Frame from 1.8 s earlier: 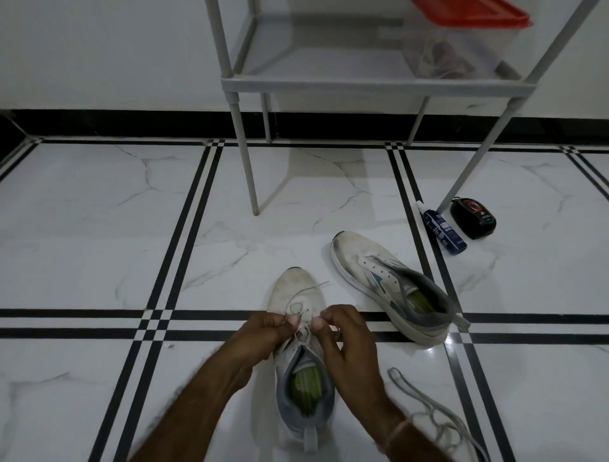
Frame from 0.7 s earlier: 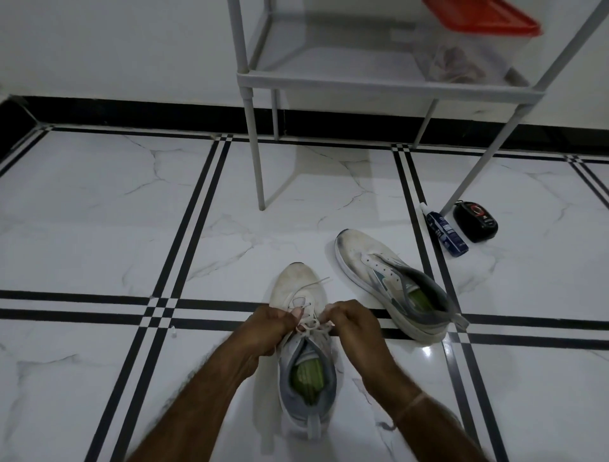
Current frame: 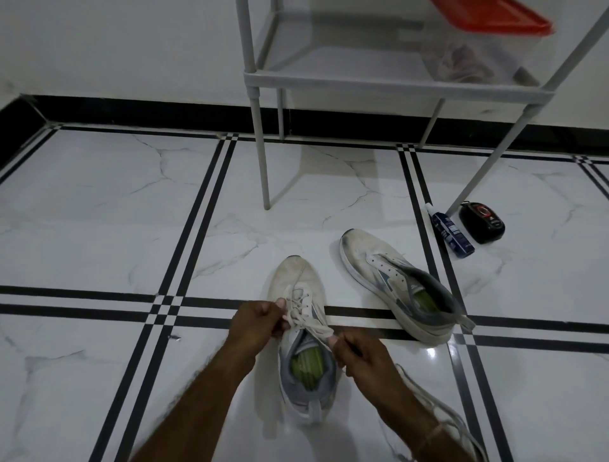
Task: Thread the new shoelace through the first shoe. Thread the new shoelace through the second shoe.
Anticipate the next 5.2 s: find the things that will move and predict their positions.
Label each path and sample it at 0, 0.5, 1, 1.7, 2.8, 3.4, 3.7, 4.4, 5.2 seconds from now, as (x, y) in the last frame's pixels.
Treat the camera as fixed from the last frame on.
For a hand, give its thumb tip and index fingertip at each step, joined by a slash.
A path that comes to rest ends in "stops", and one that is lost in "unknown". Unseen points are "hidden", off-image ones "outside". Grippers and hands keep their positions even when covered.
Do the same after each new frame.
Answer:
white sneaker: (304, 338) (308, 338) (301, 335) (300, 336) (267, 300) stops
white sneaker: (402, 287) (402, 287) (402, 287) (402, 287) (401, 281) (357, 307) (363, 304) (358, 312) (358, 312)
white shoelace: (441, 413) (441, 413) (441, 413) (441, 413) (441, 413) (441, 413) (446, 429) (479, 295) (438, 306)
white shoelace: (304, 318) (307, 316) (300, 316) (302, 317) (270, 286) stops
left hand: (285, 298)/(287, 322) (286, 298)/(295, 316) (272, 290)/(279, 317) (285, 294)/(284, 313) (374, 281)/(359, 270) (351, 326)/(339, 299) (410, 332)/(396, 311) (411, 283)/(415, 303) (426, 286)/(413, 310)
right hand: (329, 338)/(337, 360) (330, 315)/(316, 320) (330, 297)/(333, 318) (331, 315)/(327, 328) (420, 283)/(444, 258) (375, 332)/(382, 313) (414, 380)/(418, 366) (509, 307)/(505, 323) (409, 295)/(400, 299)

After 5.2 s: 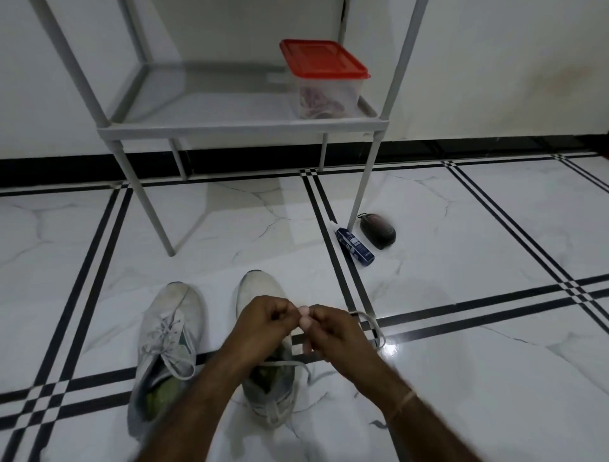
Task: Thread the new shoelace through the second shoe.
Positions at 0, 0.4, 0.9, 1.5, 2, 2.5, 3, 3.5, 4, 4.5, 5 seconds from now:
white sneaker: (267, 351) (267, 351) (267, 351) (267, 351) (266, 372) (265, 384) (263, 386) (266, 387) (266, 390) stops
white shoelace: (309, 329) (302, 319) (287, 316) (329, 307) (327, 311) (330, 318) (333, 319) (338, 320) stops
left hand: (311, 308)/(304, 334) (285, 315)/(286, 327) (256, 319)/(269, 322) (259, 297)/(258, 304) (254, 346)/(253, 336) (250, 348)/(254, 346) (252, 341)/(252, 339) (255, 340)/(257, 341) (256, 346)/(248, 348) (260, 348)/(250, 355) (232, 329)/(234, 343)
right hand: (301, 319)/(294, 325) (303, 310)/(295, 301) (300, 309)/(299, 297) (266, 309)/(265, 309) (267, 342)/(267, 346) (266, 346)/(265, 351) (264, 349)/(263, 345) (263, 348)/(266, 346) (267, 348)/(267, 345) stops

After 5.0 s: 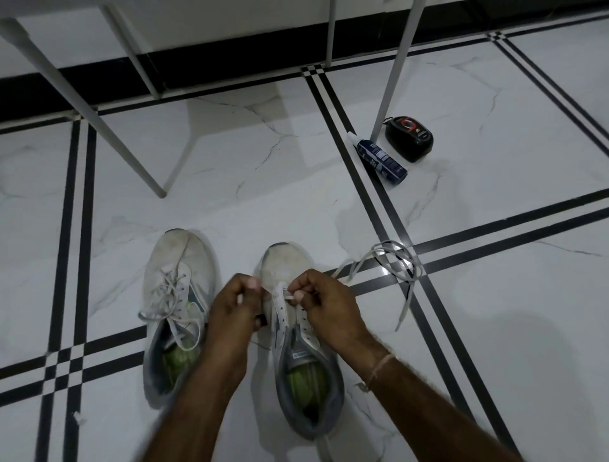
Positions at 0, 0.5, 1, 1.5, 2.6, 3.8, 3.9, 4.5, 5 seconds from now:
white shoelace: (383, 264) (383, 264) (363, 276) (361, 283) (374, 288) (329, 279) (325, 261) (320, 271) (306, 280)
left hand: (249, 277)/(254, 294) (252, 270)/(254, 286) (225, 271)/(229, 278) (253, 294)/(259, 302) (272, 295)/(268, 313) (318, 276)/(321, 259) (293, 264)/(308, 282) (306, 302)/(282, 246) (303, 273)/(305, 284)
right hand: (297, 292)/(291, 290) (299, 293)/(292, 292) (297, 293)/(292, 292) (302, 288)/(294, 289) (299, 292)/(310, 304) (327, 267)/(338, 282) (337, 249)/(345, 269) (334, 255)/(324, 264) (316, 271)/(311, 269)

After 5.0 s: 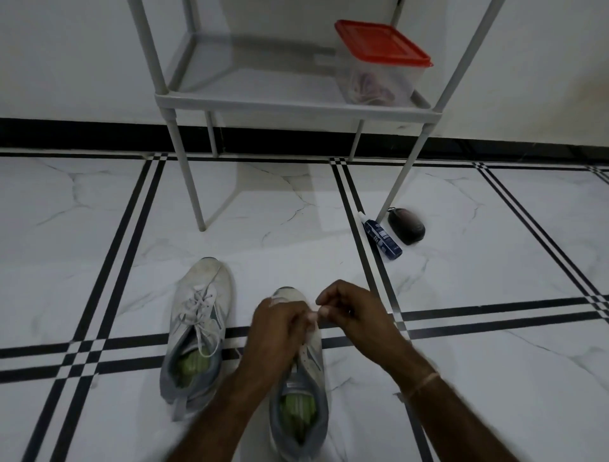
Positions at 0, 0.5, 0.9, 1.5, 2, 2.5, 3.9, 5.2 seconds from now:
white shoelace: (316, 313) (306, 317) (293, 318) (271, 311) (270, 315) (263, 320) (262, 322) (340, 315)
left hand: (316, 305)/(314, 318) (293, 309)/(298, 321) (308, 323)/(312, 319) (294, 331)/(291, 338) (296, 336)/(289, 348) (300, 333)/(290, 335) (289, 337)/(289, 340) (296, 353)/(266, 317)
right hand: (324, 308)/(321, 306) (317, 313)/(317, 315) (308, 323)/(303, 324) (289, 379)/(297, 332) (306, 343)/(306, 342) (314, 349)/(307, 337) (303, 344)/(306, 340) (373, 285)/(371, 294)

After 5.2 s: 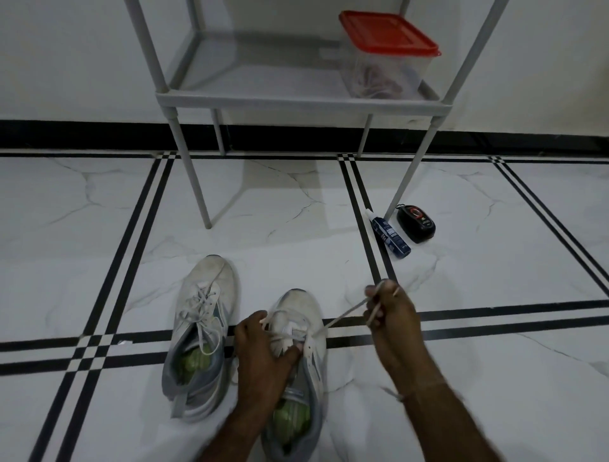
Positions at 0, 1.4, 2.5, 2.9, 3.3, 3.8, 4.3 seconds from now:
white sneaker: (294, 373) (293, 377) (295, 387) (304, 386) stops
white shoelace: (343, 315) (330, 324) (326, 322) (328, 321) (332, 299) (371, 180) outside
left hand: (299, 352)/(269, 315) (289, 345)/(279, 339) (282, 337)/(282, 352) (279, 319)/(285, 325) (293, 244)/(311, 251) (339, 76)/(364, 91) outside
right hand: (377, 285)/(375, 294) (321, 339)/(323, 318) (314, 341)/(319, 346) (319, 330)/(321, 346) (343, 242)/(327, 251) (390, 90)/(359, 106) outside

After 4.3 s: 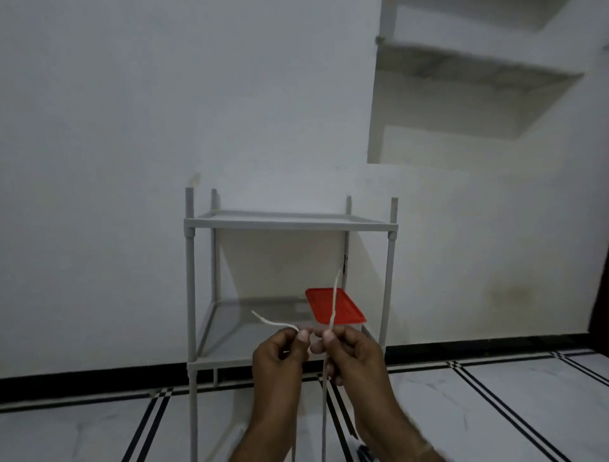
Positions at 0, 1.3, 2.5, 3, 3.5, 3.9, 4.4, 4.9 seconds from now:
white shoelace: (326, 357) (310, 456) outside outside outside outside outside (319, 396)
left hand: (306, 330)/(319, 333) (309, 444)/(319, 450) outside outside outside outside (289, 432)/(303, 437) (297, 355)/(311, 357)
right hand: (326, 331)/(313, 330) (316, 416)/(307, 414) outside outside outside outside (319, 430)/(307, 441) (322, 352)/(308, 365)

